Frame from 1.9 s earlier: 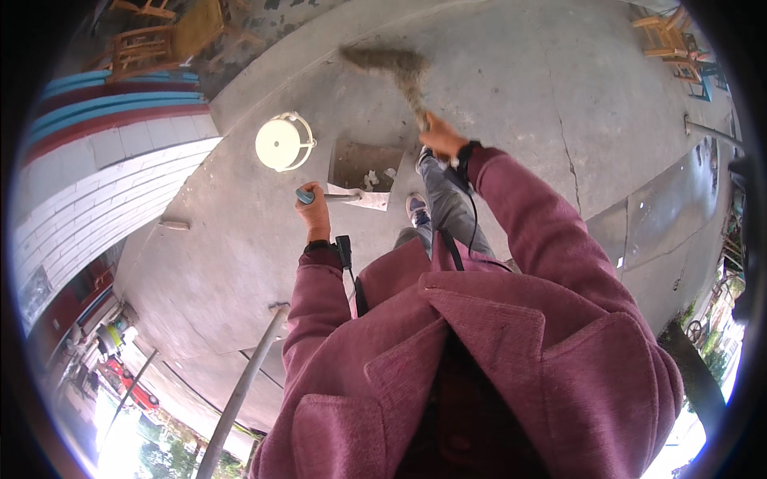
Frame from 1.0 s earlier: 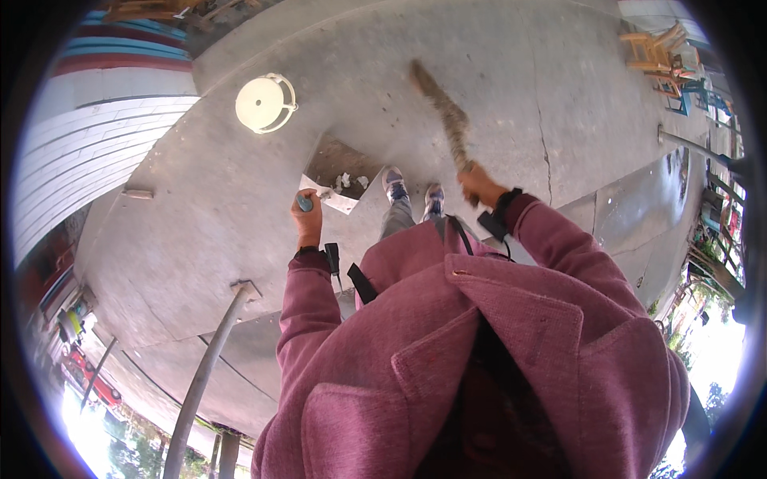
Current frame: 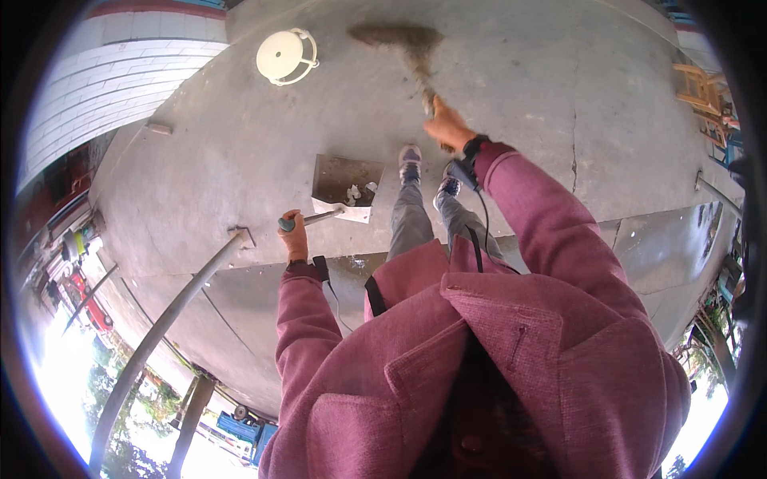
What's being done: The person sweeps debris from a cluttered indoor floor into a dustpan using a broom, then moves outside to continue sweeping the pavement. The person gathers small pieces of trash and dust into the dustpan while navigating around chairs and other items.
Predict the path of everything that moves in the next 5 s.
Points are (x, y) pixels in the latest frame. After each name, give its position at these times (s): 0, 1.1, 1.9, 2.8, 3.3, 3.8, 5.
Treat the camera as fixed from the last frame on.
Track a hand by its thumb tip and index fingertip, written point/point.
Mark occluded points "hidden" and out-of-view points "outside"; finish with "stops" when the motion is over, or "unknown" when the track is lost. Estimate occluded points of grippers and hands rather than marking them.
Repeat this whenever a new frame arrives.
straw broom: (416, 57) (607, 229) (639, 217) (671, 236) (701, 190) (693, 232) (706, 202)
long-handled metal dustpan: (345, 189) (381, 175) (597, 90) (651, 92) (671, 110) (682, 123) (685, 119)
left hand: (299, 216)/(299, 212) (327, 170)/(323, 170) (577, 27)/(570, 23) (653, 42)/(651, 39) (678, 64)/(675, 62) (687, 85)/(685, 82) (689, 92)/(687, 89)
right hand: (434, 128)/(440, 108) (583, 259)/(579, 261) (635, 194)/(634, 193) (670, 217)/(669, 218) (698, 189)/(696, 190) (690, 227)/(688, 227) (702, 194)/(700, 196)

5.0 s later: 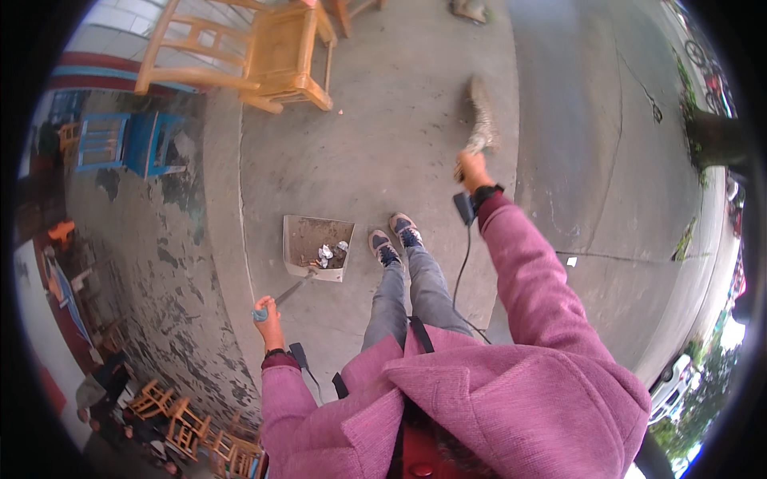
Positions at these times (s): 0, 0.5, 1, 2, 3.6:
straw broom: (481, 122) (356, 177) (260, 156) (217, 190) (352, 267)
long-handled metal dustpan: (318, 248) (308, 254) (294, 258) (303, 315) (327, 342)
left hand: (271, 300)/(268, 297) (273, 295)/(269, 293) (279, 295)/(276, 292) (309, 365)/(308, 365) (318, 362)/(318, 361)
right hand: (460, 152)/(466, 149) (407, 226)/(409, 213) (280, 196)/(283, 183) (256, 219)/(247, 203) (392, 290)/(394, 288)

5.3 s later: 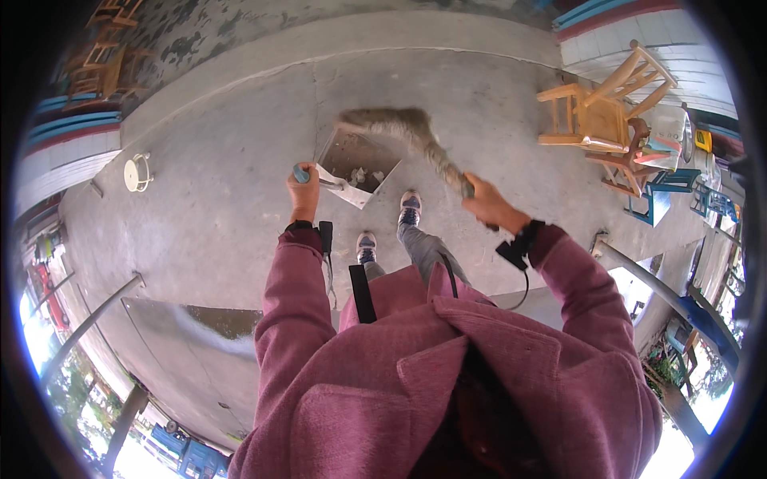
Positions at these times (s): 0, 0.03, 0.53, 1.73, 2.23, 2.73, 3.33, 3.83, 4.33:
straw broom: (415, 132) (414, 125) (369, 129) (386, 273) (475, 331) (383, 422) outside (244, 464) outside
long-handled metal dustpan: (357, 166) (356, 167) (326, 202) (331, 248) (359, 253) (403, 307) (403, 434) (363, 439) (360, 438)
white paper scrap: hidden hidden hidden hidden (455, 397) (455, 397) (455, 397) (305, 477) outside
left hand: (311, 166)/(312, 166) (308, 170)/(310, 170) (276, 212)/(278, 209) (289, 245)/(289, 244) (300, 240)/(298, 232) (389, 281)/(389, 267) (445, 428)/(447, 425) (393, 440)/(394, 440) (423, 447)/(422, 445)
right hand: (464, 200)/(461, 183) (463, 191)/(460, 173) (406, 201)/(404, 176) (420, 327)/(417, 318) (437, 364)/(441, 356) (363, 420)/(361, 420) outside/(245, 478) (192, 444)/(193, 437) (193, 475)/(202, 466)

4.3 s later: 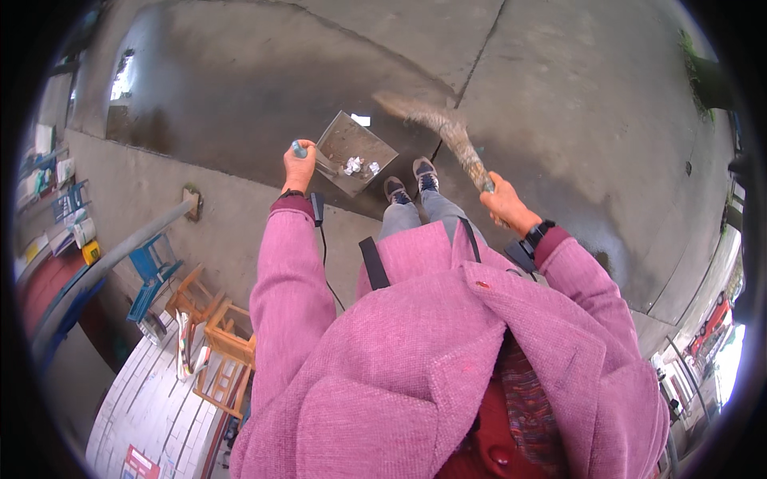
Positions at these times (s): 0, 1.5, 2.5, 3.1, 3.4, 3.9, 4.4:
straw broom: (446, 128) (403, 54) (172, 52) (169, 102) (164, 145) (211, 263) (309, 371)
long-handled metal dustpan: (354, 154) (272, 182) (173, 150) (242, 175) (267, 195) (335, 245) (390, 301)
left hand: (311, 147)/(312, 146) (237, 207)/(239, 208) (173, 224)/(180, 223) (256, 235)/(263, 228) (297, 243)/(302, 234) (385, 252)/(383, 243) (445, 281)/(439, 274)
right hand: (483, 198)/(482, 185) (444, 51)/(451, 55) (188, 22)/(192, 19) (155, 73)/(157, 70) (150, 116)/(150, 117) (187, 248)/(186, 254) (282, 365)/(281, 363)

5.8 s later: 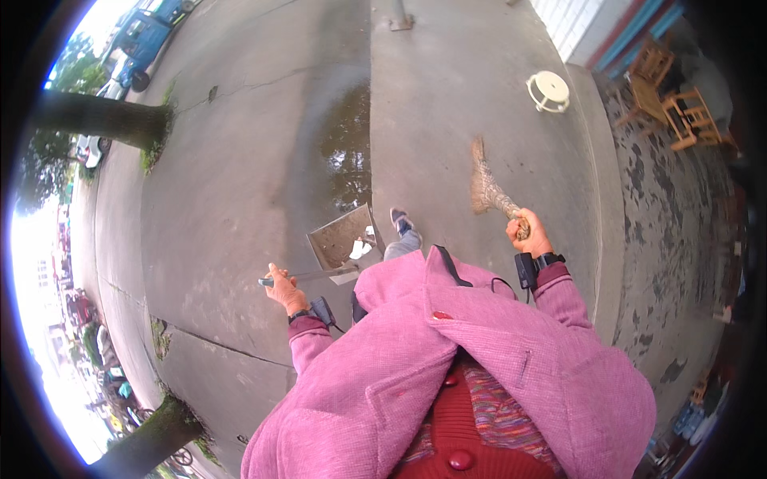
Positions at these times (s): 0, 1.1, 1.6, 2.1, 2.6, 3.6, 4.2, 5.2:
straw broom: (489, 192) (365, 23) (339, 2) outside outside (322, 0) outside outside
long-handled metal dustpan: (346, 244) (291, 82) (272, 67) (265, 39) (273, 8) outside outside outside
left hand: (270, 265)/(275, 271) (232, 106)/(236, 109) (228, 78)/(230, 80) (235, 47)/(235, 49) (247, 10)/(247, 13) outside outside outside
right hand: (516, 213)/(519, 220) (379, 24)/(383, 26) (349, 4)/(352, 6) outside outside (313, 3)/(312, 4) outside outside

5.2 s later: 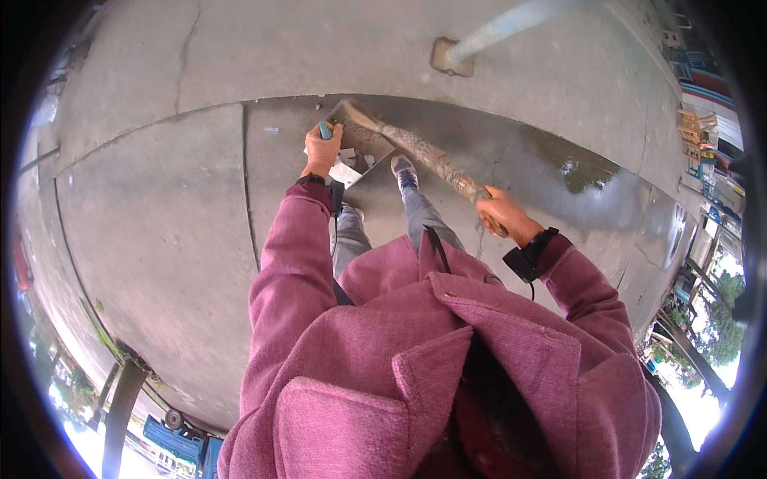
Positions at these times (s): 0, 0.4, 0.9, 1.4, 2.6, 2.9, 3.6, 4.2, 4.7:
straw broom: (417, 146) (398, 140) (365, 123) (324, 123) (399, 19) outside outside outside outside
long-handled metal dustpan: (357, 148) (342, 152) (317, 154) (283, 168) (241, 147) (230, 81) outside outside outside
left hand: (338, 125)/(332, 131) (316, 130)/(312, 139) (285, 141)/(286, 149) (242, 180)/(244, 188) (186, 175)/(188, 182) (163, 122)/(163, 131) outside/(194, 5) outside outside
right hand: (478, 202)/(474, 197) (462, 191)/(462, 169) (406, 171)/(409, 146) (395, 170)/(394, 147) (418, 46)/(422, 48) outside outside outside outside

